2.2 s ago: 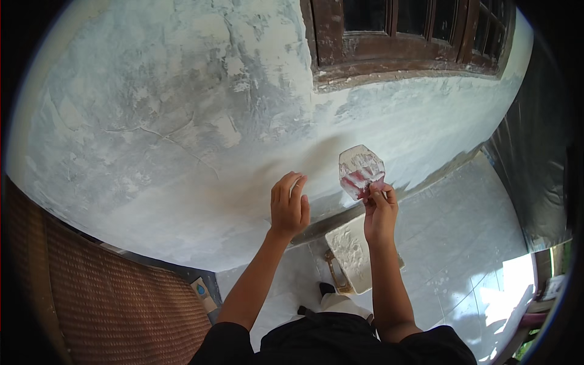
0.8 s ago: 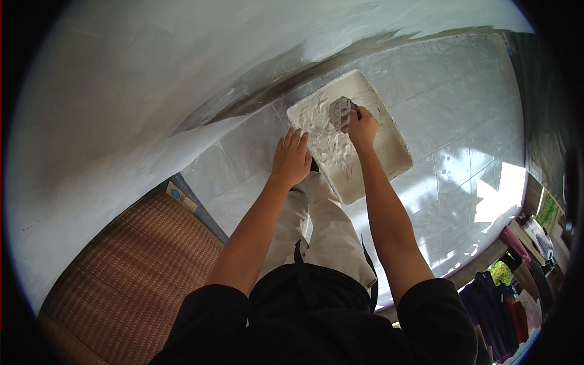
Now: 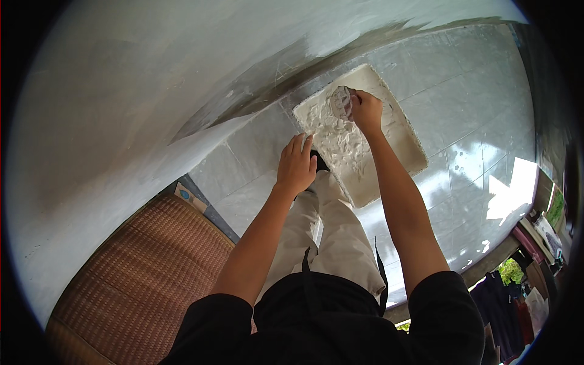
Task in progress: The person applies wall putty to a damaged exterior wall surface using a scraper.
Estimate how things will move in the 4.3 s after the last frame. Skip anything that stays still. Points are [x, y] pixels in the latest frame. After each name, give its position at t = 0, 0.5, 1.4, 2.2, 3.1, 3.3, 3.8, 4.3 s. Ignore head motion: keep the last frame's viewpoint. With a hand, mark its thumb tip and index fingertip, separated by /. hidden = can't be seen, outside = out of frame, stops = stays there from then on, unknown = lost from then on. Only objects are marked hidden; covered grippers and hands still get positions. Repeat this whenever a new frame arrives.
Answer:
pink putty-covered scraper: [343, 103] [343, 105] [373, 111] hidden hidden hidden hidden hidden
right hand: [352, 96]/[354, 98] [351, 98]/[354, 98] [383, 117]/[381, 115] unknown

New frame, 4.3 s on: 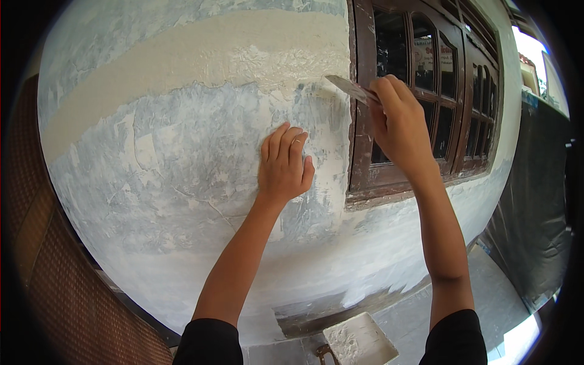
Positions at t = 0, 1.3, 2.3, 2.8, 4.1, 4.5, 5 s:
pink putty-covered scraper: [352, 89] [363, 50] [356, 61] [373, 60] [354, 56] [364, 62] [359, 70]
right hand: [377, 104]/[373, 91] [367, 35]/[359, 27] [365, 44]/[353, 34] [382, 46]/[371, 36] [367, 39]/[354, 30] [374, 46]/[364, 43] [372, 54]/[363, 49]

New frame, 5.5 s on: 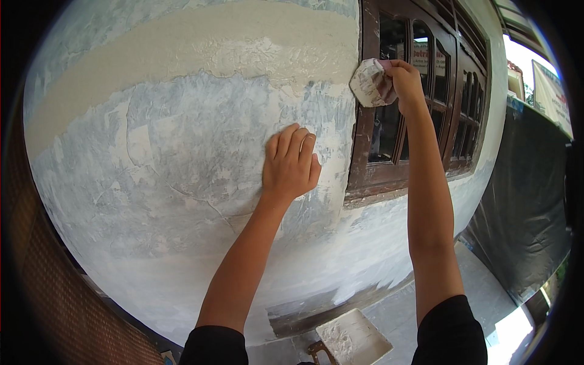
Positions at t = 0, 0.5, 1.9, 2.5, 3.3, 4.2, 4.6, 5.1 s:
pink putty-covered scraper: [373, 82] [376, 81] [382, 258] [358, 322] [346, 336] [337, 333] [337, 333] [342, 333]
left hand: [311, 156]/[311, 137] [311, 156]/[312, 136] [340, 301]/[345, 295] [331, 348]/[333, 341] [324, 353]/[325, 344] [316, 356]/[317, 347] [313, 358]/[314, 349] [314, 359]/[314, 350]
right hand: [387, 68]/[379, 63] [395, 72]/[387, 65] [394, 248]/[390, 243] [364, 318]/[365, 317] [352, 336]/[353, 336] [344, 332]/[346, 332] [344, 333]/[345, 333] [351, 334]/[351, 333]

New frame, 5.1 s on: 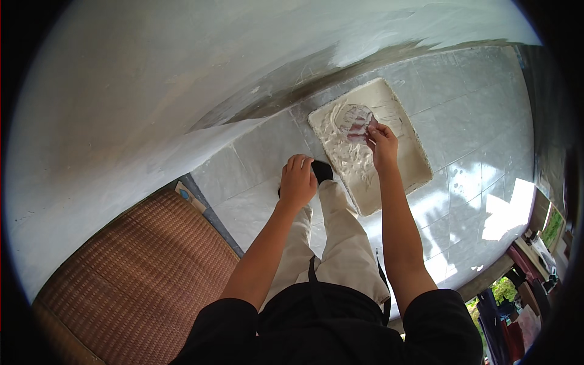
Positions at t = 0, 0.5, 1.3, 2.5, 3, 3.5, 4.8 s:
pink putty-covered scraper: [357, 123] [383, 100] hidden hidden hidden hidden hidden
left hand: [311, 175]/[311, 159] [318, 154]/[320, 132] unknown
right hand: [371, 127]/[371, 125] [406, 114]/[410, 108] unknown

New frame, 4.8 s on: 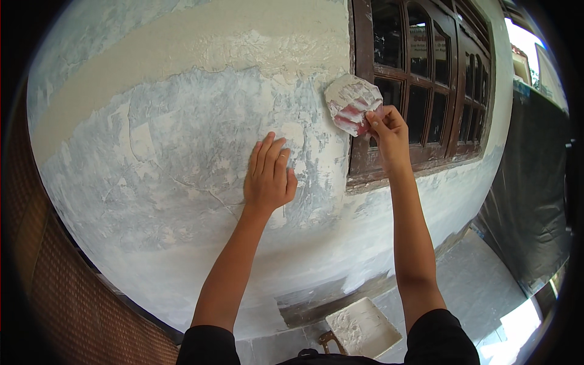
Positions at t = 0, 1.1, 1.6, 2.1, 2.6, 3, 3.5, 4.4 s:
pink putty-covered scraper: [354, 104] [336, 97] [363, 74] [335, 69] [353, 62] [358, 68] [340, 68] [359, 61]
right hand: [369, 113]/[371, 115] [328, 125]/[322, 116] [377, 72]/[378, 63] [349, 57]/[343, 53] [365, 52]/[358, 46] [370, 56]/[364, 50] [356, 52]/[350, 46] [367, 48]/[359, 41]

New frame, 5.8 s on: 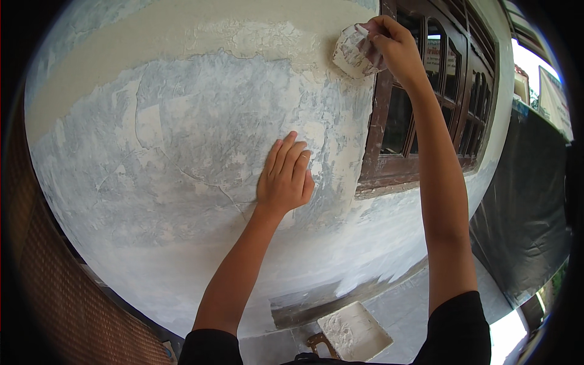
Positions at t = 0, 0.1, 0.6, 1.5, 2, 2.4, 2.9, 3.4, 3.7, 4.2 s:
pink putty-covered scraper: [359, 51] [355, 54] [358, 41] [356, 74] [357, 69] [383, 68] [393, 112] [379, 178] [378, 229] [369, 297]
left hand: [305, 171]/[307, 152] [305, 171]/[306, 152] [305, 171]/[306, 152] [303, 171]/[305, 153] [305, 171]/[307, 153] [304, 170]/[307, 152] [302, 170]/[306, 152] [317, 222]/[324, 210] [336, 283]/[342, 273] [330, 329]/[334, 322]
right hand: [374, 38]/[364, 29] [368, 36]/[357, 28] [370, 28]/[358, 22] [375, 61]/[363, 58] [377, 54]/[370, 52] [401, 66]/[395, 62] [411, 122]/[415, 124] [398, 187]/[401, 185] [395, 234]/[397, 232] [379, 297]/[382, 298]

